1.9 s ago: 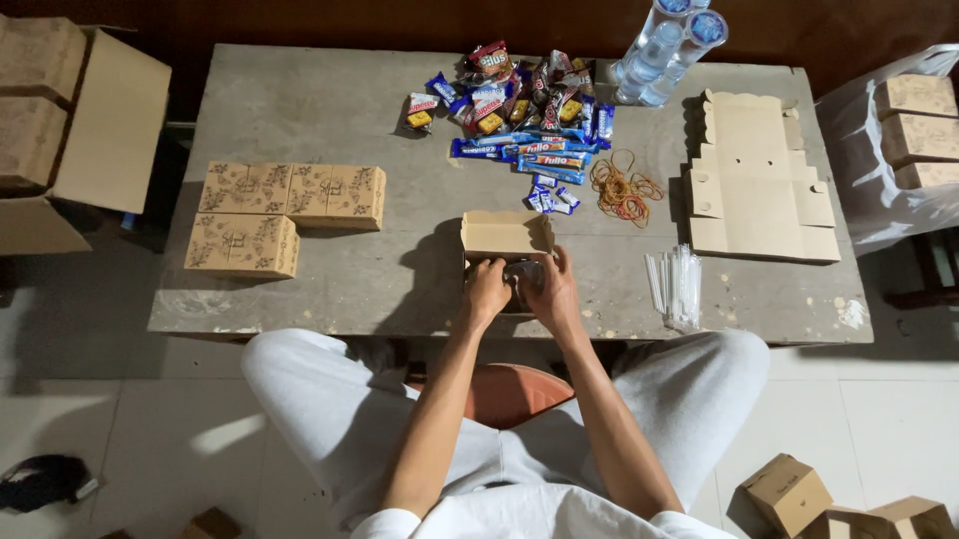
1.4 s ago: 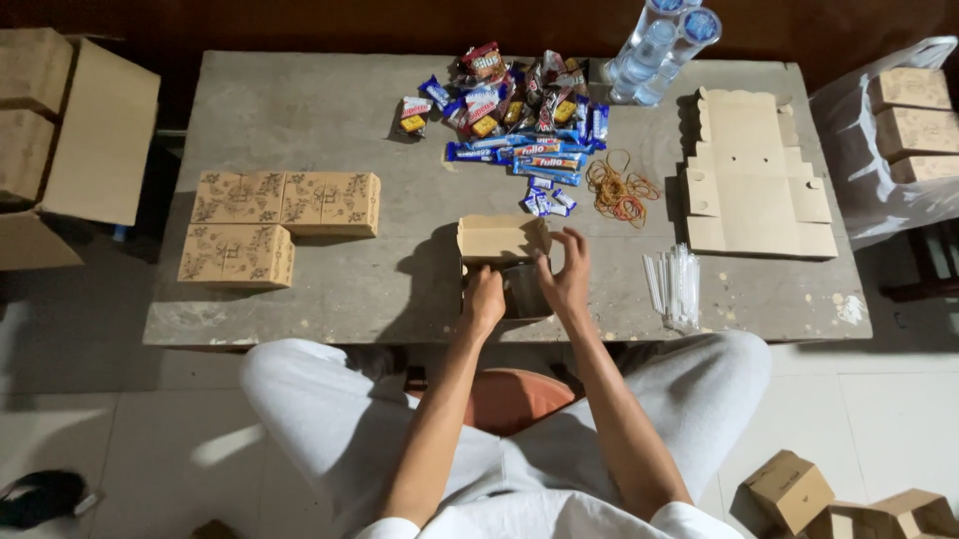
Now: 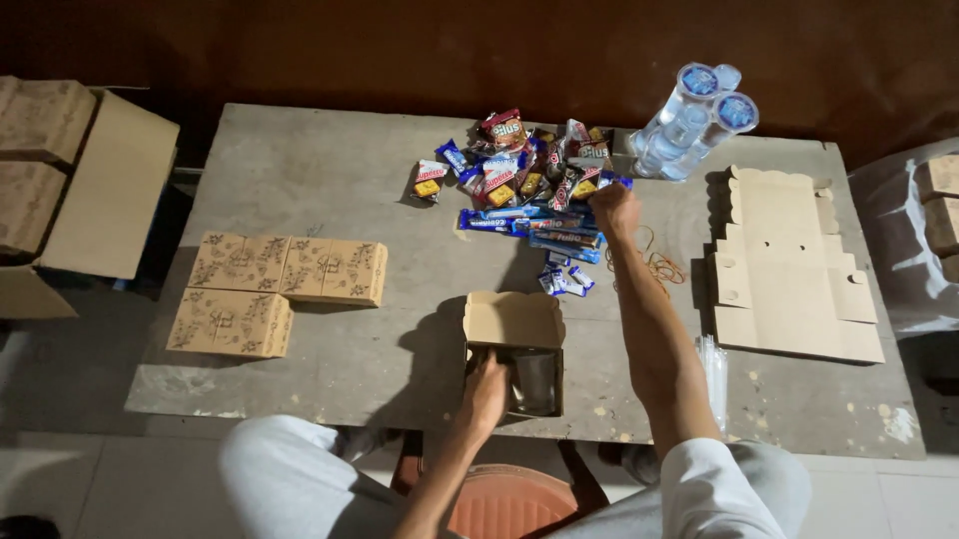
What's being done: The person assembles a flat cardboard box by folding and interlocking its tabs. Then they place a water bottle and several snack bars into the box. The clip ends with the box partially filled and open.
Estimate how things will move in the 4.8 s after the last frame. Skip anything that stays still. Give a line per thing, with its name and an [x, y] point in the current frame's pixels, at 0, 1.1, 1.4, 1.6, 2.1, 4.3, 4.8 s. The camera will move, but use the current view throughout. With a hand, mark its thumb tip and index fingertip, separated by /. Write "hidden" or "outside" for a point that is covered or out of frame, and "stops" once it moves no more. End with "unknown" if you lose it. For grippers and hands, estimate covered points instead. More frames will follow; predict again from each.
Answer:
white and yellow Superco biscuit packet: [586, 183] [490, 378] [490, 379] [490, 377] [488, 376] stops
dark brown snack packet: [563, 190] [563, 190] [563, 190] [563, 190] [563, 190] [519, 381] [517, 376]
left hand: [499, 373]/[498, 359] [477, 401]/[484, 375] [479, 411]/[479, 377] [477, 414]/[480, 374] [474, 419]/[477, 377] unknown
right hand: [590, 198]/[593, 190] [504, 405]/[501, 401] [490, 404]/[497, 377] [492, 386]/[504, 362] [495, 391]/[497, 373] [517, 401]/[528, 383] [518, 391]/[522, 373]

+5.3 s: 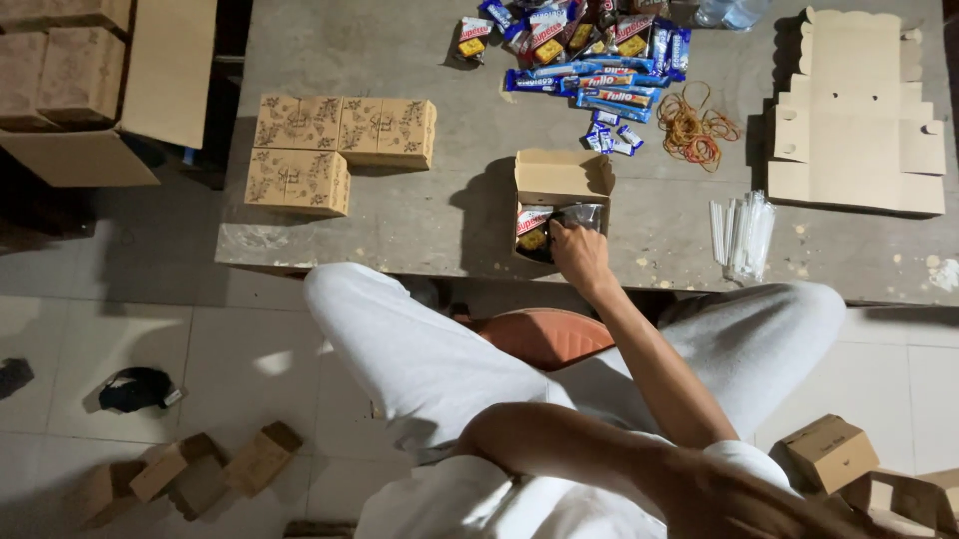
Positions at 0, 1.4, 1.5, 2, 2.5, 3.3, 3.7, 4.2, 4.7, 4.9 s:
red Garuda Pilus snack packet: outside outside outside outside outside outside outside outside [533, 230] [550, 248]
left hand: outside [520, 249]/[515, 242] [520, 249]/[514, 243] [523, 248]/[516, 243] [523, 246]/[517, 241] [512, 206]/[516, 217] [512, 198]/[522, 196] [517, 208]/[522, 206] [537, 228]/[527, 242] [548, 246]/[544, 262]
right hand: [556, 244]/[551, 229] [561, 240]/[554, 225] [561, 241]/[554, 226] [559, 243]/[555, 220] [552, 232]/[554, 229] outside outside outside [538, 250]/[556, 227] [562, 228]/[564, 226]

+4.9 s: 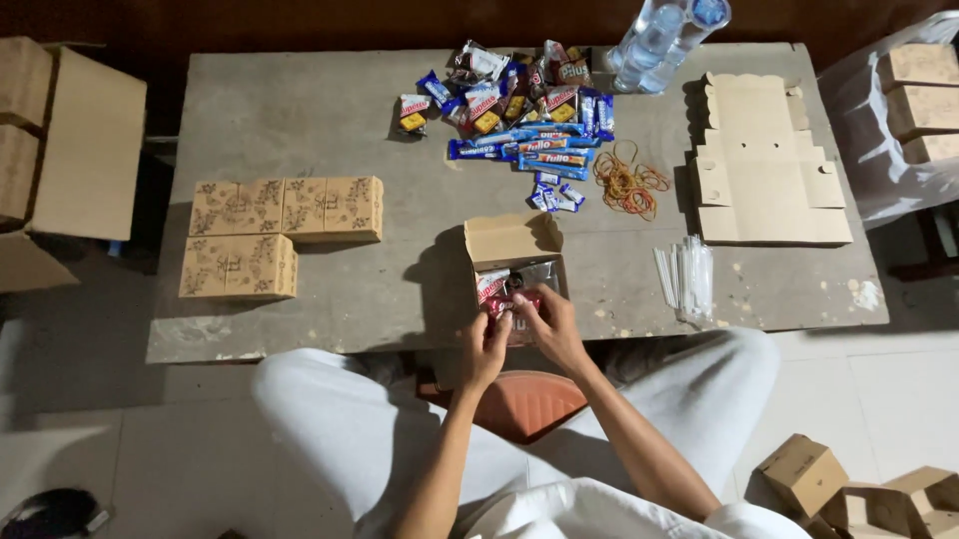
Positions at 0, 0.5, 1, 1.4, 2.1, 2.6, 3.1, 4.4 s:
red Garuda Pilus snack packet: [509, 313] [511, 317] [506, 317] [512, 316] [503, 290] [499, 289] stops
left hand: [507, 314]/[505, 330] [505, 309]/[505, 304] [483, 304]/[492, 301] [492, 302]/[501, 299] [472, 301]/[459, 287] [477, 302]/[471, 287] [476, 303]/[469, 287] [460, 300]/[439, 288]
right hand: [518, 296]/[520, 293] [532, 294]/[530, 313] [524, 295]/[524, 317] [538, 296]/[529, 310] [518, 304]/[510, 282] [506, 302]/[501, 280] [499, 300]/[503, 269] [453, 181]/[449, 169]

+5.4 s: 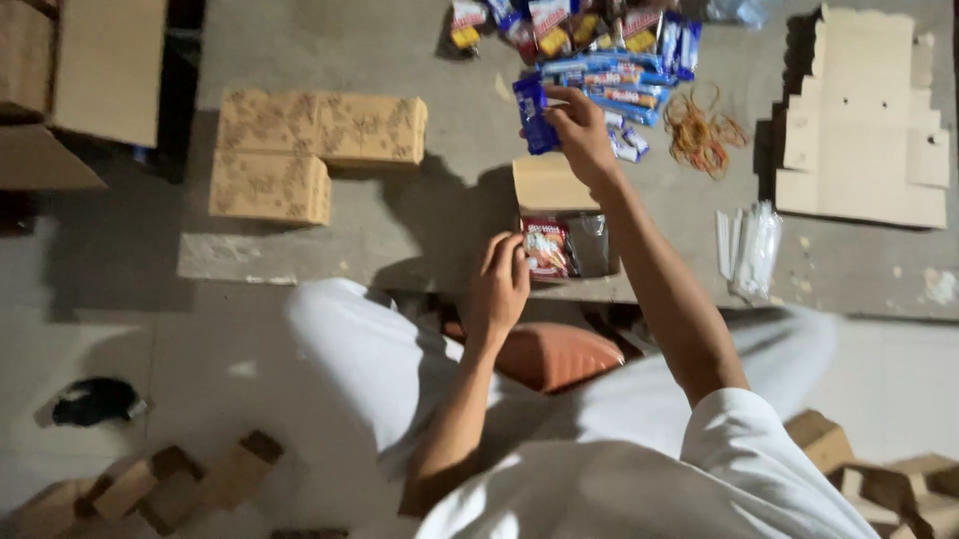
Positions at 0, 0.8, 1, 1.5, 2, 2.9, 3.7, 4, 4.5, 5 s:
dark blue wafer packet: [535, 114] [598, 246] [583, 250] [566, 246] [575, 242] hidden hidden hidden hidden [579, 266]
left hand: [521, 253]/[523, 239] [589, 284]/[551, 271] [580, 290]/[544, 262] [556, 303]/[543, 293] [548, 269]/[554, 255] [543, 271]/[557, 237] [540, 269]/[561, 237] [549, 262]/[562, 236] [551, 256]/[566, 231] [535, 260]/[544, 251]
right hand: [549, 109]/[541, 94] [605, 251]/[613, 249] [578, 267]/[587, 254] [560, 262]/[568, 251] [569, 257]/[564, 242] [565, 261]/[558, 245] [573, 262]/[567, 245] [560, 280]/[562, 235] [561, 274]/[561, 243] [633, 171]/[635, 151]

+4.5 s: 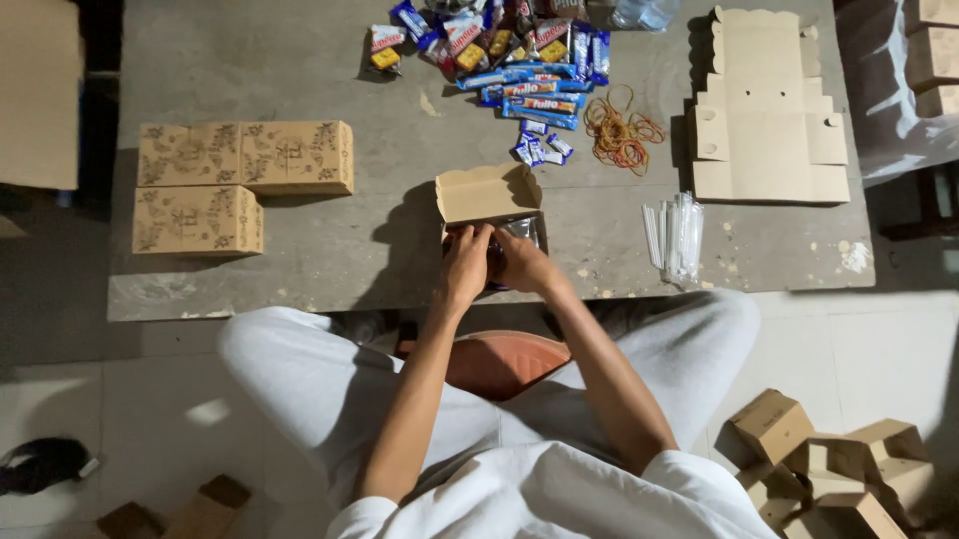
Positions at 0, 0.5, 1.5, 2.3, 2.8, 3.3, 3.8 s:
small blue and white candies: [550, 153] [552, 157] [466, 247] [463, 255] stops
clear wrapped straw: hidden hidden hidden [650, 225] [646, 222] [648, 214] [481, 243]
left hand: [479, 255]/[491, 230] [454, 258]/[461, 249] [473, 285]/[473, 279] [483, 278]/[478, 261] [471, 270]/[472, 258] [456, 264]/[461, 253] [442, 256]/[436, 239]
right hand: [490, 272]/[489, 242] [552, 168]/[551, 149] [470, 249]/[468, 241] [634, 236]/[642, 228] [652, 238]/[655, 239] [653, 234]/[653, 229] [484, 257]/[479, 255]

